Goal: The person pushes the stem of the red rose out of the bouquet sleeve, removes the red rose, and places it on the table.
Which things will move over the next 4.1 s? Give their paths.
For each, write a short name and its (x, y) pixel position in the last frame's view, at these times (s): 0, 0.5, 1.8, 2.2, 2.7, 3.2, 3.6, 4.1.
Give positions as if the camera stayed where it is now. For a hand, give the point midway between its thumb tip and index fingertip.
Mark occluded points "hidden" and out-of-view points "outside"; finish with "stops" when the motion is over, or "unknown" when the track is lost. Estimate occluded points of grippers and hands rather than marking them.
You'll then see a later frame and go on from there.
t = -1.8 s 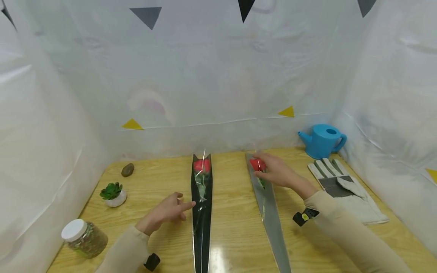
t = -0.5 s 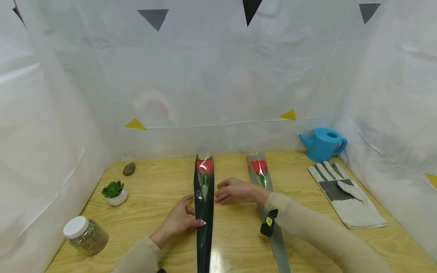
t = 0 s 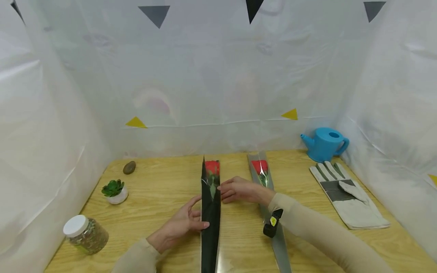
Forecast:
red rose with leafy stem: (212, 187) (224, 183) (232, 163) (232, 163) (230, 159) stops
black bouquet sleeve: (211, 215) (219, 207) (226, 192) stops
left hand: (209, 208) (215, 214) (226, 232) (224, 232) (223, 227) stops
right hand: (220, 187) (225, 176) (233, 153) (234, 154) (232, 161) (231, 163) (229, 164) (228, 168)

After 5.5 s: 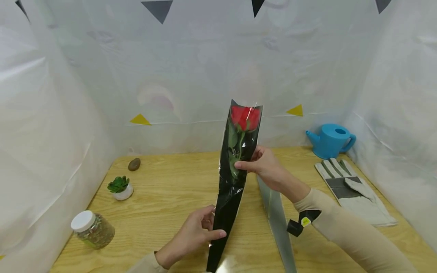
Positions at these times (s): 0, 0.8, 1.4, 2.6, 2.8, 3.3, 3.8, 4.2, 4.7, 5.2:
red rose with leafy stem: (238, 154) (240, 153) (238, 153) (235, 151) (238, 152) (240, 149) (243, 146) (243, 146) (241, 147) (239, 147)
right hand: (239, 160) (239, 155) (236, 158) (232, 170) (234, 170) (236, 166) (238, 159) (238, 157) (238, 161) (236, 163)

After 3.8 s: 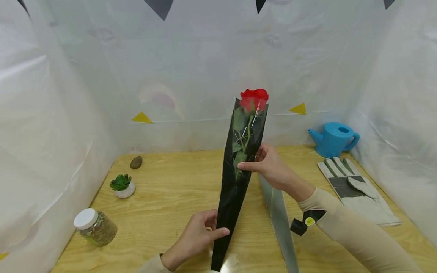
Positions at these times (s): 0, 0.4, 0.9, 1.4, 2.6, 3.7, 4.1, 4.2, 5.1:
red rose with leafy stem: (245, 145) (245, 145) (243, 146) (241, 146) (239, 146) (240, 143) (247, 136) (247, 136) (237, 143)
black bouquet sleeve: (234, 184) (235, 184) (234, 187) (233, 189) (230, 193) (231, 190) (233, 188) (233, 188) (229, 193)
left hand: (225, 231) (228, 229) (230, 227) (226, 229) (226, 226) (228, 226) (232, 229) (233, 229) (234, 215)
right hand: (240, 158) (240, 156) (240, 160) (238, 162) (233, 173) (235, 173) (241, 166) (241, 166) (232, 173)

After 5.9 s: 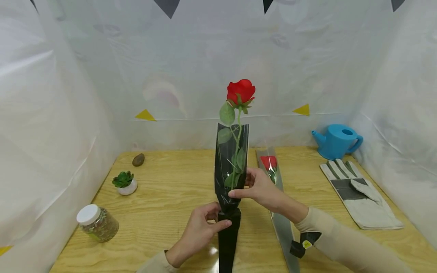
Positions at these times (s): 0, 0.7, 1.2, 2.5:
red rose with leafy stem: (238, 144) (240, 140) (242, 140) (253, 167)
left hand: (234, 217) (233, 222) (232, 214) (230, 225)
right hand: (231, 185) (234, 180) (233, 181) (264, 142)

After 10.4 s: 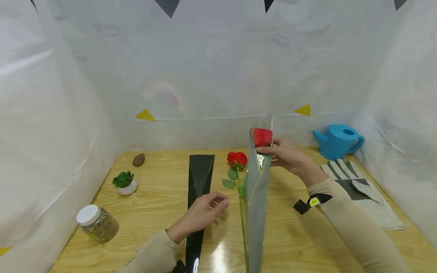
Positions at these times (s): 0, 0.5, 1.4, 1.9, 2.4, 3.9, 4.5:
red rose in gray sleeve: (257, 196) (245, 188) (248, 180) (246, 182) (250, 177) (245, 177) (242, 178)
left hand: (231, 201) (243, 214) (242, 209) (241, 210) (243, 219) (242, 217) (240, 214)
right hand: (261, 147) (255, 144) (262, 145) (253, 147) (259, 140) (250, 156) (245, 160)

